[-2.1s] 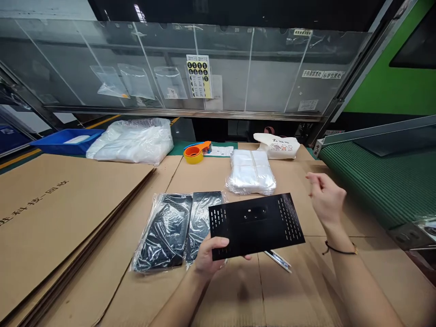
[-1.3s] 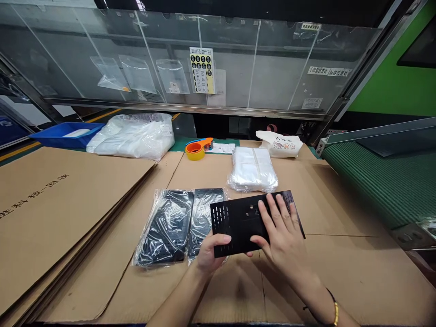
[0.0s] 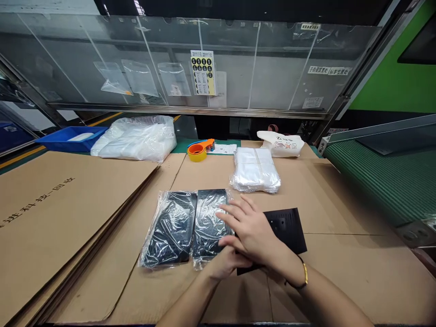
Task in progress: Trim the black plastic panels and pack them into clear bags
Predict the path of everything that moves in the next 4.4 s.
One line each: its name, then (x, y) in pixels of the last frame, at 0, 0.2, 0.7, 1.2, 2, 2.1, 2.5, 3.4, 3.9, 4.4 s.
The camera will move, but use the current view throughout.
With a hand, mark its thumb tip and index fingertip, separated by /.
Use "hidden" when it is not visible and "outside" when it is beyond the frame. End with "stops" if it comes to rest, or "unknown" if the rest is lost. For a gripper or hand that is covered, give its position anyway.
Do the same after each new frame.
black slotted plastic panel: (265, 235) (267, 239) (265, 229) (259, 229) (262, 228) (263, 231) (267, 227) (281, 200) (298, 199) (289, 198)
right hand: (214, 241)/(216, 216) (238, 183)/(240, 185) (228, 272)/(226, 230) (282, 227)/(286, 199) (288, 224)/(285, 221) (293, 226)/(286, 221) (310, 224)/(299, 213) (293, 215)/(287, 212) (296, 219)/(297, 224) (290, 220)/(290, 228)

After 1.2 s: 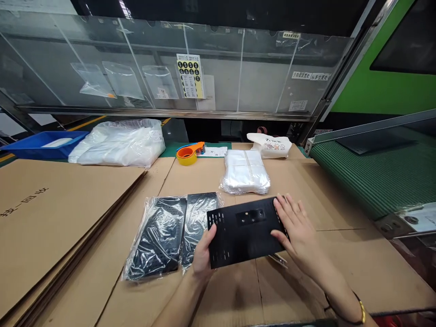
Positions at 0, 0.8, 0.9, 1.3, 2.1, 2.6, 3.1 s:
black slotted plastic panel: (248, 232) (251, 230) (253, 233) (256, 229) (270, 200) (287, 199) (279, 198)
left hand: (218, 224)/(229, 221) (215, 225)/(204, 207) (216, 228)/(202, 208) (222, 244)/(207, 210) (242, 240)/(241, 218) (266, 259)/(270, 249) (256, 246)/(262, 239)
right hand: (271, 228)/(273, 200) (277, 225)/(273, 221) (281, 226)/(274, 221) (297, 223)/(286, 213) (282, 215)/(276, 211) (286, 218)/(287, 223) (280, 219)/(281, 228)

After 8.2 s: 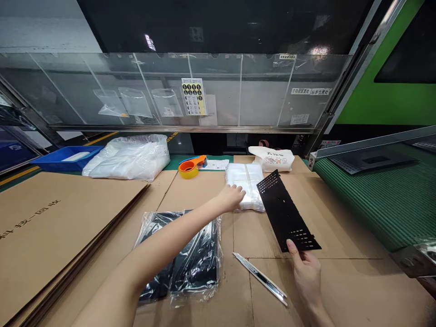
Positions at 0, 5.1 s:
black slotted plastic panel: (285, 211) (148, 254)
clear plastic bag: (245, 185) (146, 259)
right hand: (288, 239)/(286, 235) (336, 169)/(335, 169)

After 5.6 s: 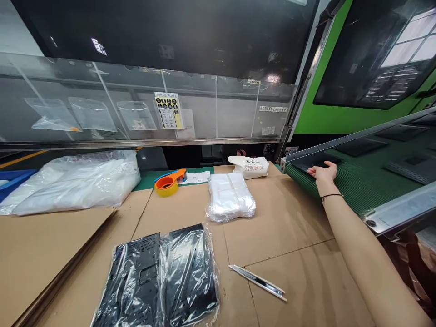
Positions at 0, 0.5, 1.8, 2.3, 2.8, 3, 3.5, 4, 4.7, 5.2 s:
black slotted plastic panel: (316, 162) (241, 260) outside outside outside outside (242, 295) (250, 280) (242, 281) (242, 283)
silver utility knife: (258, 282) hidden (258, 319) (271, 310) (282, 302) (270, 264) hidden hidden hidden hidden
right hand: (315, 161)/(321, 160) (273, 271)/(262, 244) (273, 318)/(245, 293) unknown

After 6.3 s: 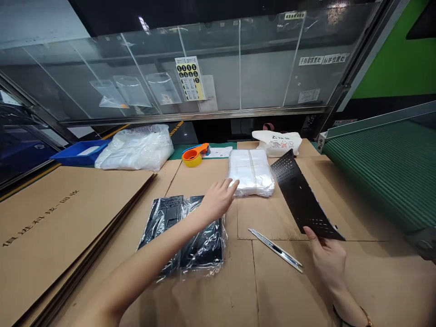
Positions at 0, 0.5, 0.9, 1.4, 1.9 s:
black slotted plastic panel: (302, 197) (293, 201) (288, 203) (281, 205) (271, 208)
left hand: (229, 195)/(237, 182) (237, 182)/(238, 184) (242, 182)/(244, 181) (248, 181)/(243, 182) (249, 179)/(244, 181)
right hand: (305, 228)/(304, 230) (299, 230)/(297, 229) (296, 232)/(294, 229) (291, 234)/(287, 233) (282, 233)/(278, 233)

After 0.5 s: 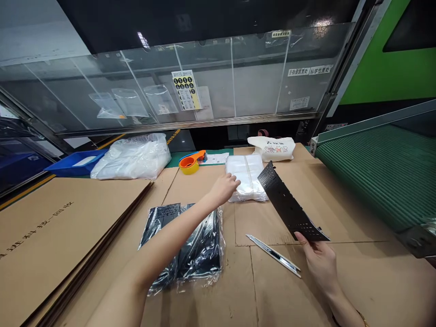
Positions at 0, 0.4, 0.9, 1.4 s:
black slotted plastic panel: (289, 204) (284, 207) (278, 209) (267, 212)
left hand: (233, 187)/(235, 190) (239, 187)/(241, 186) (245, 186)/(240, 187) (246, 184)/(241, 187)
right hand: (295, 233)/(294, 232) (293, 235)/(291, 233) (288, 238)/(285, 236) (279, 237)/(276, 237)

